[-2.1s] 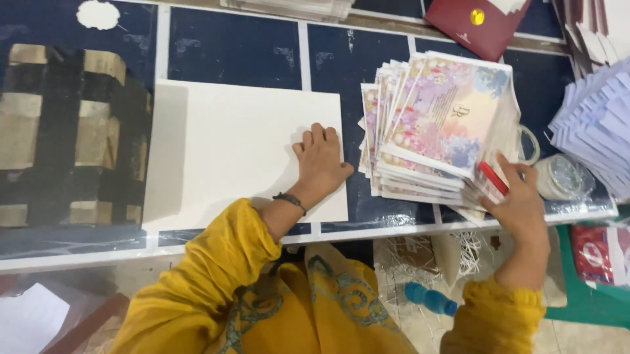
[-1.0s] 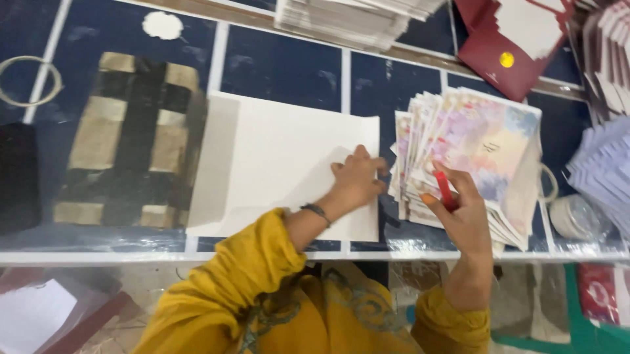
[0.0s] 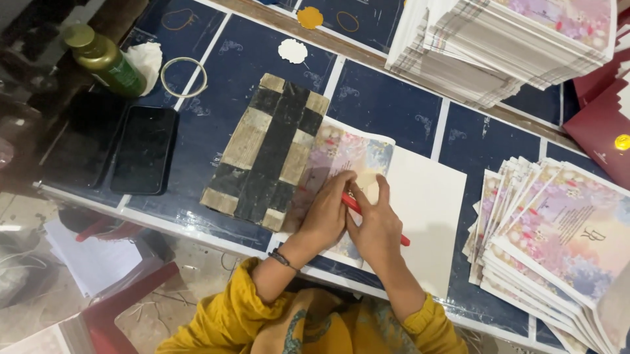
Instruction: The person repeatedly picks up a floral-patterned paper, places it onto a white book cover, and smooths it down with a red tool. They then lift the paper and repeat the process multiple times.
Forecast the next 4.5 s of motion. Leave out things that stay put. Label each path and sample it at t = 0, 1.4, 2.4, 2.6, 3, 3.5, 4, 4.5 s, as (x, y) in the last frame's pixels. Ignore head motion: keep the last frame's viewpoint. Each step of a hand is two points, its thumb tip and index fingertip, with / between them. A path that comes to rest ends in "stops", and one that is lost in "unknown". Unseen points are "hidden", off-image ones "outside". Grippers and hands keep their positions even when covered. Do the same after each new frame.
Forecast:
red pen-like tool: (374, 218) (417, 179) (464, 278) outside (596, 312) (579, 318) (453, 256) (438, 274)
floral-printed paper sheet: (345, 187) (335, 191) (463, 190) (600, 209) (570, 234) (574, 238) stops
floral-printed paper sheet: (428, 216) (428, 216) (428, 216) (428, 216) (428, 216) (428, 216) (380, 211) (384, 211)
left hand: (341, 201)/(354, 177) (357, 211)/(365, 184) (516, 287)/(513, 277) (629, 337)/outside (489, 247)/(485, 236) (447, 247)/(453, 229) (421, 183)/(415, 163) (369, 141)/(368, 133)
right hand: (344, 216)/(351, 188) (406, 174)/(398, 155) (429, 270)/(473, 247) (615, 303)/outside (595, 333)/(600, 290) (550, 315)/(586, 282) (434, 257)/(452, 276) (414, 292)/(441, 284)

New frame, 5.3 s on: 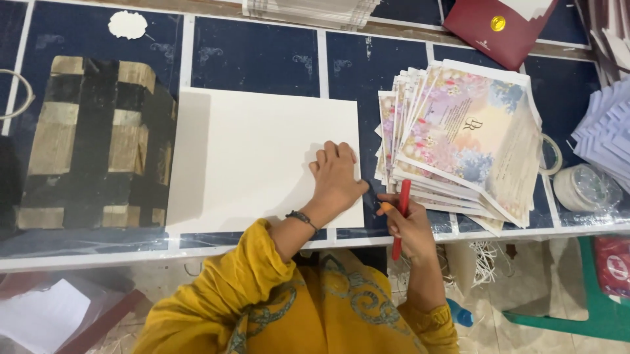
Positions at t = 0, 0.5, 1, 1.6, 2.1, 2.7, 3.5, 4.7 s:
red pen-like tool: (401, 218) (397, 221) (397, 210) (270, 174) (286, 163) (300, 122) (329, 196) (416, 177)
floral-printed paper sheet: (266, 159) (266, 159) (296, 155) (234, 152) (230, 160) (236, 161) (296, 119) (467, 123)
floral-printed paper sheet: hidden hidden (335, 155) (335, 155) (335, 155) (335, 155) (335, 155) (250, 159)
left hand: (357, 185)/(354, 165) (370, 187)/(364, 163) (306, 172)/(304, 168) (211, 163)/(208, 134) (260, 169)/(252, 136) (251, 170)/(256, 139) (320, 199)/(313, 199) (323, 163)/(328, 141)
right hand: (384, 206)/(380, 197) (383, 209)/(378, 199) (377, 201)/(374, 192) (238, 182)/(240, 147) (293, 188)/(270, 152) (284, 121)/(269, 105) (291, 215)/(337, 155) (390, 184)/(399, 165)

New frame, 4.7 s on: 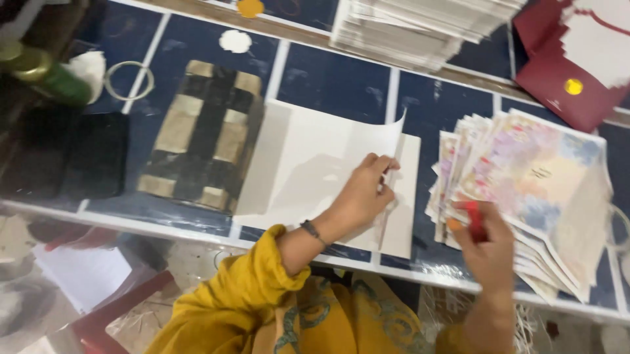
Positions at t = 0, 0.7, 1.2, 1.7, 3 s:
red pen-like tool: (475, 221) (331, 186) (334, 186) (348, 170) (349, 264)
floral-printed paper sheet: (320, 172) (298, 162) (298, 159) (296, 163) (302, 169)
left hand: (387, 189)/(396, 169) (291, 171)/(307, 154) (297, 165)/(308, 149) (321, 178)/(323, 149) (317, 250)/(340, 192)
right hand: (448, 222)/(459, 206) (301, 185)/(308, 164) (307, 183)/(309, 162) (347, 187)/(342, 157) (345, 275)/(338, 248)

